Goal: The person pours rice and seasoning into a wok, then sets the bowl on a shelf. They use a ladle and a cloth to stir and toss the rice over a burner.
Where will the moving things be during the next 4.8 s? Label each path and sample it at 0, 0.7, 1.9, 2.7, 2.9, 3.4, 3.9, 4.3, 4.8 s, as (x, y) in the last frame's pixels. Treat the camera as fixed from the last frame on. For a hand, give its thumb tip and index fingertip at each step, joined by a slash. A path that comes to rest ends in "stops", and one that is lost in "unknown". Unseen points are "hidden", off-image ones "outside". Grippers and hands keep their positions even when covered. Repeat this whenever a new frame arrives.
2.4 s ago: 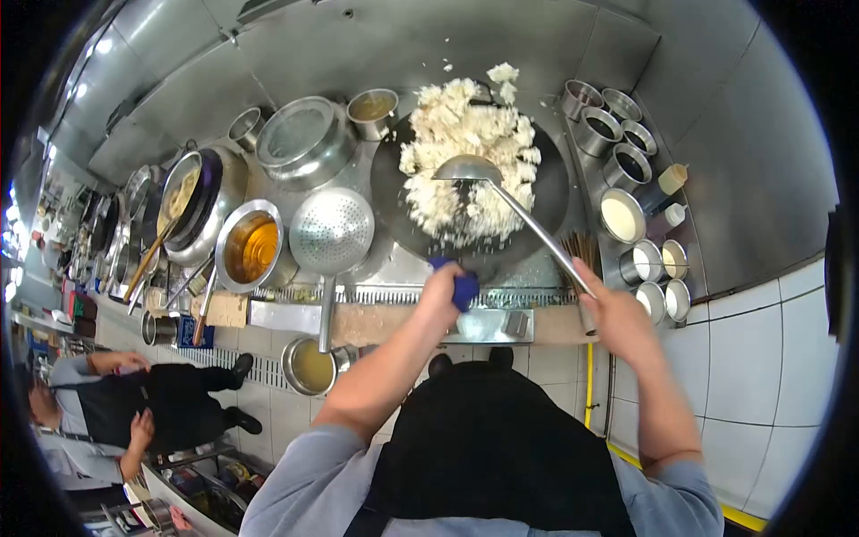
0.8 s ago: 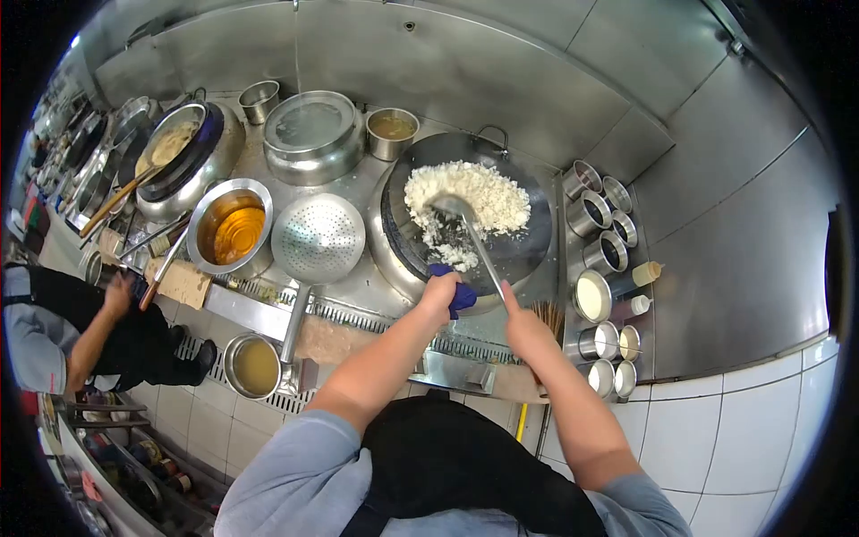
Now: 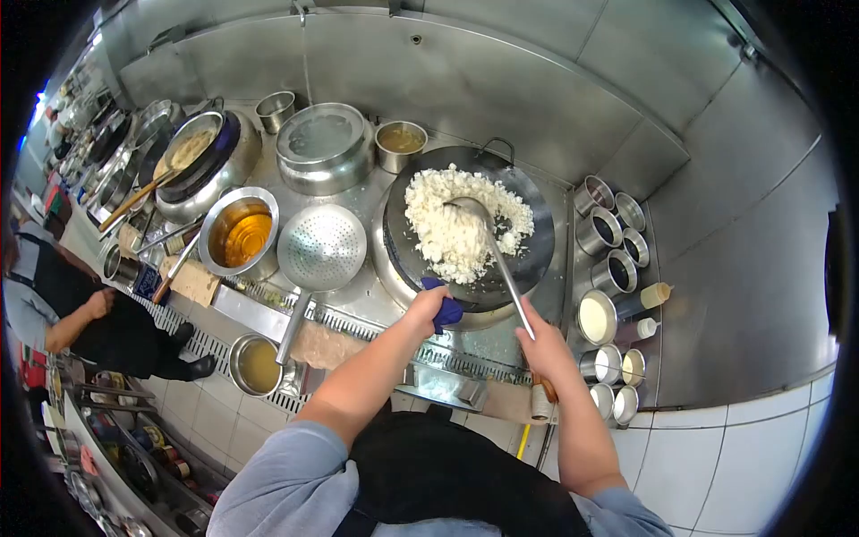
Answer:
long steel ladle: (502, 266) (511, 262) (510, 252) (533, 222) (495, 242) (485, 248) (471, 263) (535, 296) (513, 307)
right hand: (521, 331)/(526, 293) (521, 334)/(526, 304) (517, 296)/(521, 272) (544, 278)/(547, 252) (513, 291)/(517, 261) (512, 308)/(510, 270) (530, 335)/(512, 292) (599, 377)/(583, 335) (552, 374)/(542, 332)

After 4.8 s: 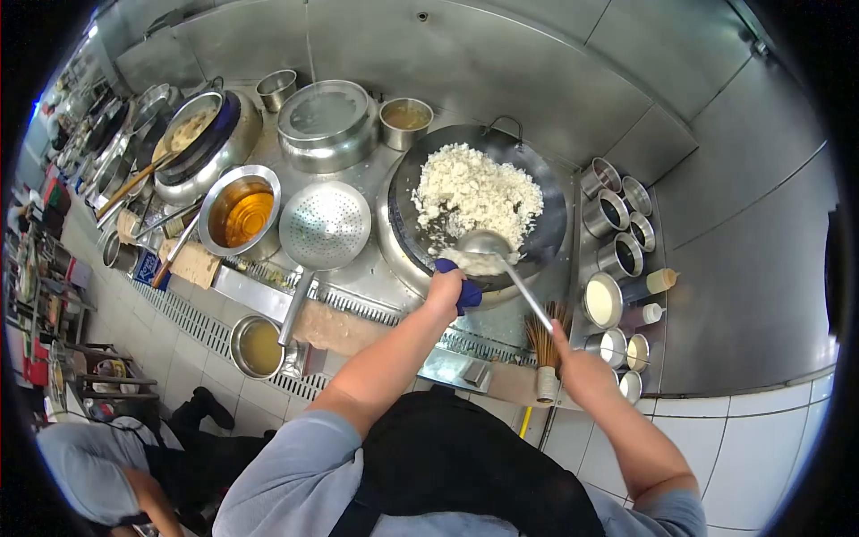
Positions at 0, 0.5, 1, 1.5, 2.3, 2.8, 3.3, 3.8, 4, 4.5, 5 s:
black wok: (479, 205) (479, 205) (479, 203) (482, 203) (485, 204) (484, 203) (485, 203) (485, 223) (480, 232) (473, 243) (481, 231)
long steel ladle: (522, 287) (544, 266) (543, 236) (502, 262) (522, 213) (525, 203) (562, 263) (520, 277) (533, 284) (522, 262) (517, 267)
blue cloth: (464, 289) (464, 289) (460, 289) (438, 315) (455, 293) (459, 285) (453, 289) (451, 318) (448, 338) (433, 355) (440, 335)
left hand: (463, 274)/(462, 272) (462, 274)/(461, 272) (460, 272)/(460, 274) (442, 289)/(449, 300) (450, 262)/(460, 277) (455, 262)/(456, 269) (456, 269)/(457, 274) (452, 309)/(452, 307) (450, 327)/(452, 323) (441, 333)/(444, 326) (444, 324)/(446, 319)
right hand: (561, 356)/(551, 313) (579, 342)/(575, 300) (555, 321)/(564, 279) (530, 313)/(534, 281) (529, 265)/(534, 238) (530, 248)/(536, 224) (582, 339)/(586, 304) (556, 352)/(554, 322) (571, 367)/(573, 333) (550, 344)/(552, 312) (543, 351)/(545, 318)

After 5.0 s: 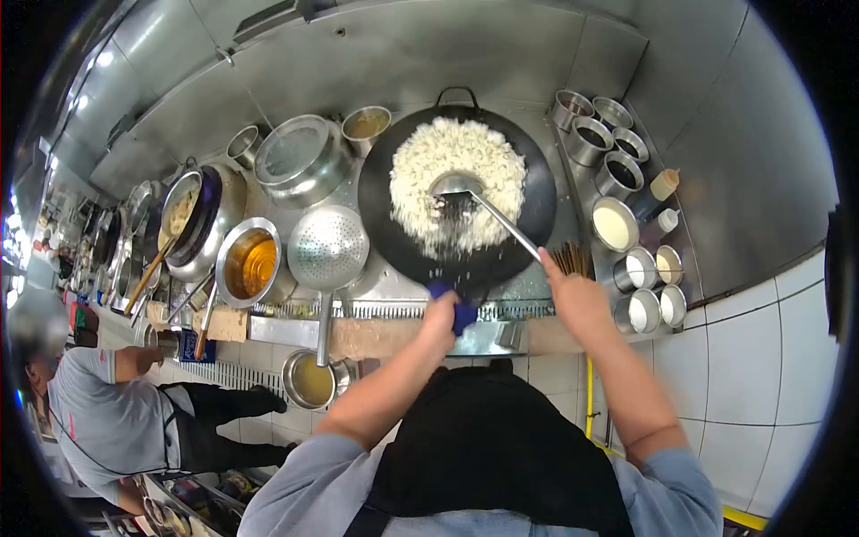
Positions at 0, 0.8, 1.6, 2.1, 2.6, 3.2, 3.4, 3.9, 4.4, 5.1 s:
black wok: (458, 200) (454, 198) (445, 181) (447, 177) (448, 177) (449, 179) (446, 178) (447, 180) (446, 180) (454, 179)
long steel ladle: (502, 220) (519, 234) (489, 212) (489, 238) (477, 232) (519, 188) (517, 229) (481, 215) (494, 202) (494, 206)
blue cloth: (459, 310) (459, 281) (466, 258) stops
left hand: (458, 298)/(460, 294) (455, 268)/(456, 267) (459, 243)/(461, 242) (458, 245)/(460, 243) (456, 245)/(458, 243) (458, 245)/(457, 244) (459, 246)/(458, 245) (460, 245)/(461, 244) (457, 243)/(458, 243) (454, 244)/(453, 242)
right hand: (558, 293)/(548, 259) (592, 312)/(578, 272) (550, 276)/(529, 233) (560, 298)/(528, 254) (542, 285)/(510, 243) (579, 250)/(556, 211) (579, 287)/(558, 246) (542, 280)/(518, 238) (543, 253)/(526, 215) (521, 244)/(514, 217)

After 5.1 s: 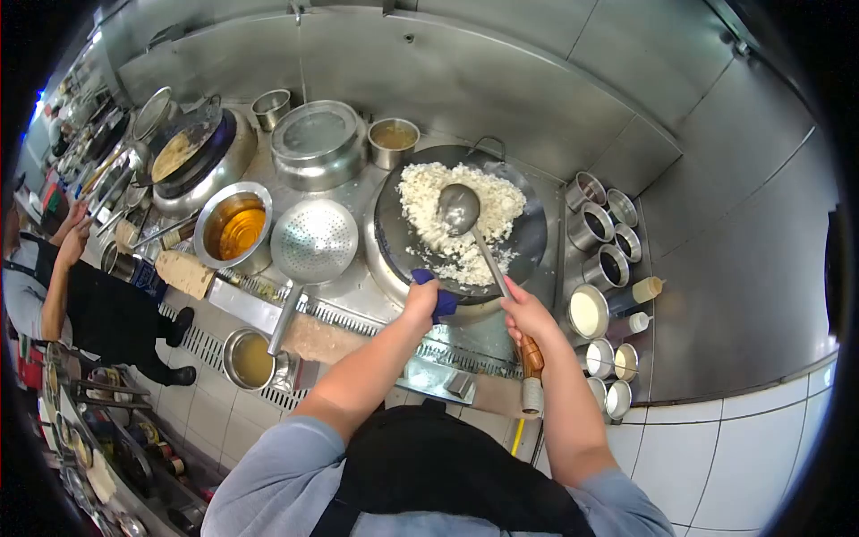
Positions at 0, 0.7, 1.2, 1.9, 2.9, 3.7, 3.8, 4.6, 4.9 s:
long steel ladle: (490, 262) (523, 251) (533, 243) (526, 211) (507, 199) (536, 234) (540, 228) (519, 255) (530, 285)
right hand: (503, 306)/(505, 278) (533, 297)/(539, 268) (536, 301)/(542, 269) (530, 267)/(537, 239) (512, 252)/(515, 226) (562, 297)/(562, 263) (543, 289)/(551, 261) (549, 330)/(548, 293) (569, 374)/(575, 336)

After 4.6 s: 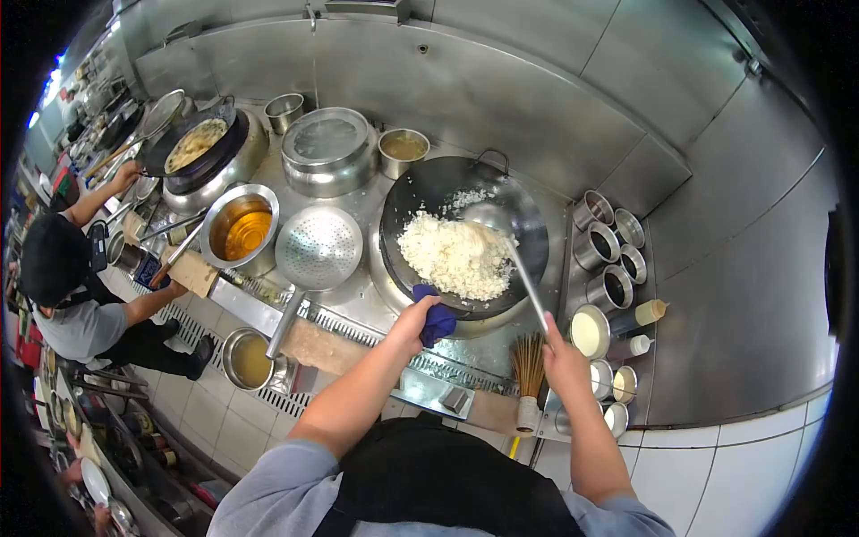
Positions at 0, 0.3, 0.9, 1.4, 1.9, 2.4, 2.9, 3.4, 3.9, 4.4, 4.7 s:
black wok: (464, 236) (465, 239) (454, 255) (458, 256) (468, 232) stops
long steel ladle: (522, 274) (530, 305) (513, 323) (503, 312) (538, 266) (501, 299) stops
blue cloth: (436, 318) (444, 322) (429, 345) (425, 344) (399, 375) (365, 391) (404, 421) (470, 483) (480, 488) (436, 450) (409, 400)
left hand: (437, 296)/(440, 303) (445, 313)/(445, 310) (431, 333)/(432, 333) (429, 329)/(430, 330) (409, 353)/(412, 368) (372, 377)/(384, 380) (390, 402)/(402, 386) (476, 465)/(460, 457) (453, 467)/(447, 453) (412, 452)/(411, 413) (419, 390)/(414, 385)
right hand: (547, 351)/(548, 314) (564, 396)/(572, 358) (566, 414)/(566, 378) (543, 401)/(542, 365) (552, 375)/(562, 335) (416, 394)/(425, 358) (421, 429)/(426, 396) (493, 480)/(497, 467) (483, 486)/(472, 474) (469, 434)/(450, 431) (431, 396)/(412, 395)

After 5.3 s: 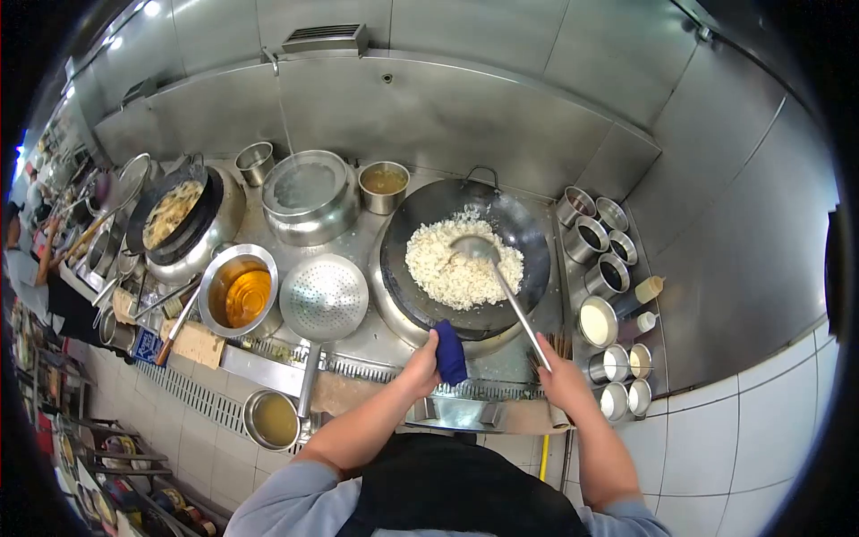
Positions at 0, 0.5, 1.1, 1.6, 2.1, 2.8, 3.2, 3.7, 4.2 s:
long steel ladle: (510, 295) (511, 258) (487, 282) (486, 278) (503, 284) (516, 289) (533, 277) (536, 278) (547, 273)
left hand: (432, 330)/(453, 339) (451, 324)/(458, 327) stops
right hand: (544, 376)/(542, 338) (545, 337)/(543, 305) (512, 340)/(511, 312) (509, 329)/(511, 298) (534, 353)/(532, 323) (545, 357)/(546, 327) (552, 354)/(557, 323) (559, 335)/(563, 307) (560, 340)/(568, 310)

